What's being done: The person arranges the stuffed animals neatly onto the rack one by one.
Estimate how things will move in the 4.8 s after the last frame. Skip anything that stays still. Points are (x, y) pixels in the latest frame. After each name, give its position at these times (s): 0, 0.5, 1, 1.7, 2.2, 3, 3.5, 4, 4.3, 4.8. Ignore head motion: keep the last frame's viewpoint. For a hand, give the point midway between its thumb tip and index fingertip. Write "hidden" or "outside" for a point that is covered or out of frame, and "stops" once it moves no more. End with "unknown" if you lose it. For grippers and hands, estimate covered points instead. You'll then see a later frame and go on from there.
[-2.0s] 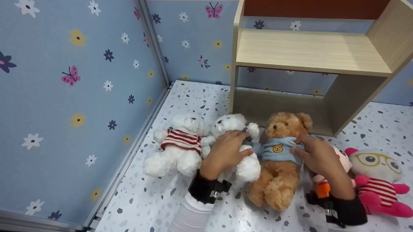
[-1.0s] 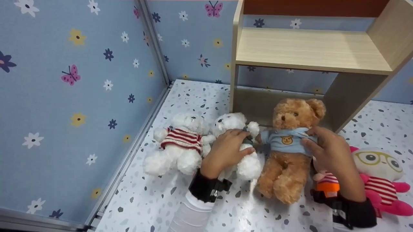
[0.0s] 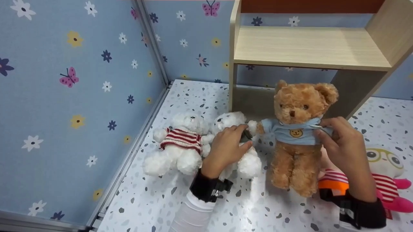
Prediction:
brown teddy bear in blue shirt: (297, 137) (290, 141) (287, 144) (286, 145) (285, 147) (284, 151) (283, 151) (284, 150) (287, 148) (288, 147)
left hand: (246, 130) (253, 126) (256, 127) (257, 129) (258, 131) (258, 136) stops
right hand: (312, 126) (308, 128) (303, 130) (302, 132) (301, 133) (294, 133) (292, 137) (298, 132) (304, 132) (307, 130)

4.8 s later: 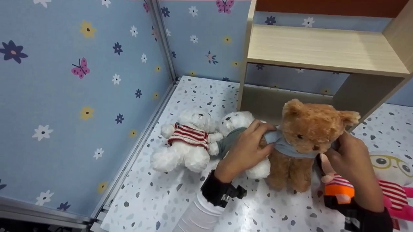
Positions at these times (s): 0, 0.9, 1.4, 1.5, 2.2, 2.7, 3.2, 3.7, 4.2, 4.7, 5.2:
brown teddy bear in blue shirt: (299, 150) (301, 145) (301, 138) (300, 136) (292, 122) (289, 118) (287, 115) (286, 112) (284, 107) (282, 103) (280, 100)
left hand: (270, 135) (266, 133) (266, 133) (267, 133) (266, 132) (265, 132) (264, 132) stops
right hand: (319, 133) (324, 130) (323, 123) (322, 121) (310, 109) (308, 105) (303, 103) (303, 100) (300, 97) (298, 91) (295, 88)

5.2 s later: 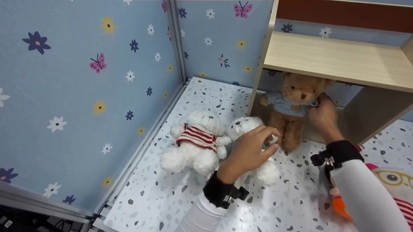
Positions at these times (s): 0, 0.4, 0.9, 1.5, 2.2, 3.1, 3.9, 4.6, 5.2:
brown teddy bear in blue shirt: (292, 108) (289, 106) (289, 104) (286, 98) (285, 96) (282, 95) (278, 99) stops
right hand: (308, 97) (305, 96) (306, 96) (302, 90) (300, 87) (296, 88) (289, 93) (289, 94) (297, 96)

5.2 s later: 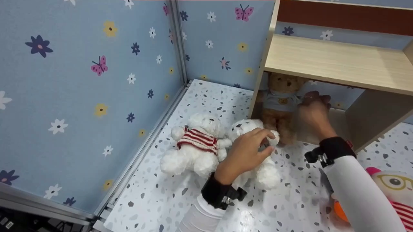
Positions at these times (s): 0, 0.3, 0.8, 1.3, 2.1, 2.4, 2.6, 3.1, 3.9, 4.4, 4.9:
left hand: (269, 140) (265, 138) (265, 138) (265, 140) (264, 140) (263, 140) (263, 140) (262, 143) stops
right hand: (299, 98) (289, 106) (270, 122) (264, 131) (258, 133) (257, 136) (256, 137) (253, 139) (252, 142) stops

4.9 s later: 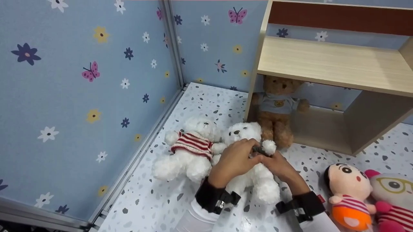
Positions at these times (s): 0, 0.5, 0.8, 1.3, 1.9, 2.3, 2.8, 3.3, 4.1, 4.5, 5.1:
white teddy bear in green shirt: (245, 155) (245, 155) (245, 155) (246, 154) (247, 154) (250, 152) (252, 151) (256, 150) (259, 149) (261, 148) (263, 147)
left hand: (256, 149) (256, 148) (256, 148) (256, 147) (255, 146) (253, 142) (251, 144) stops
right hand: (249, 148) (250, 147) (250, 147) (250, 146) (252, 144) (254, 144) (255, 144) (260, 143) (264, 141) (266, 139) (268, 138)

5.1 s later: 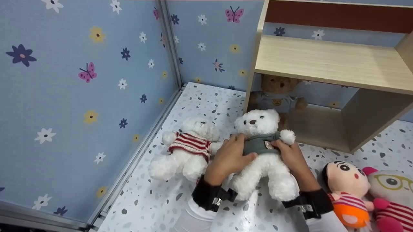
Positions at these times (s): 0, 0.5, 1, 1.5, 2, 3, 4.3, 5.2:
white teddy bear in green shirt: (261, 146) (263, 145) (265, 144) (266, 144) (268, 143) (272, 145) (271, 150) (274, 154)
right hand: (266, 137) (269, 136) (271, 136) (274, 135) (277, 133) (279, 134) (278, 138) (282, 142)

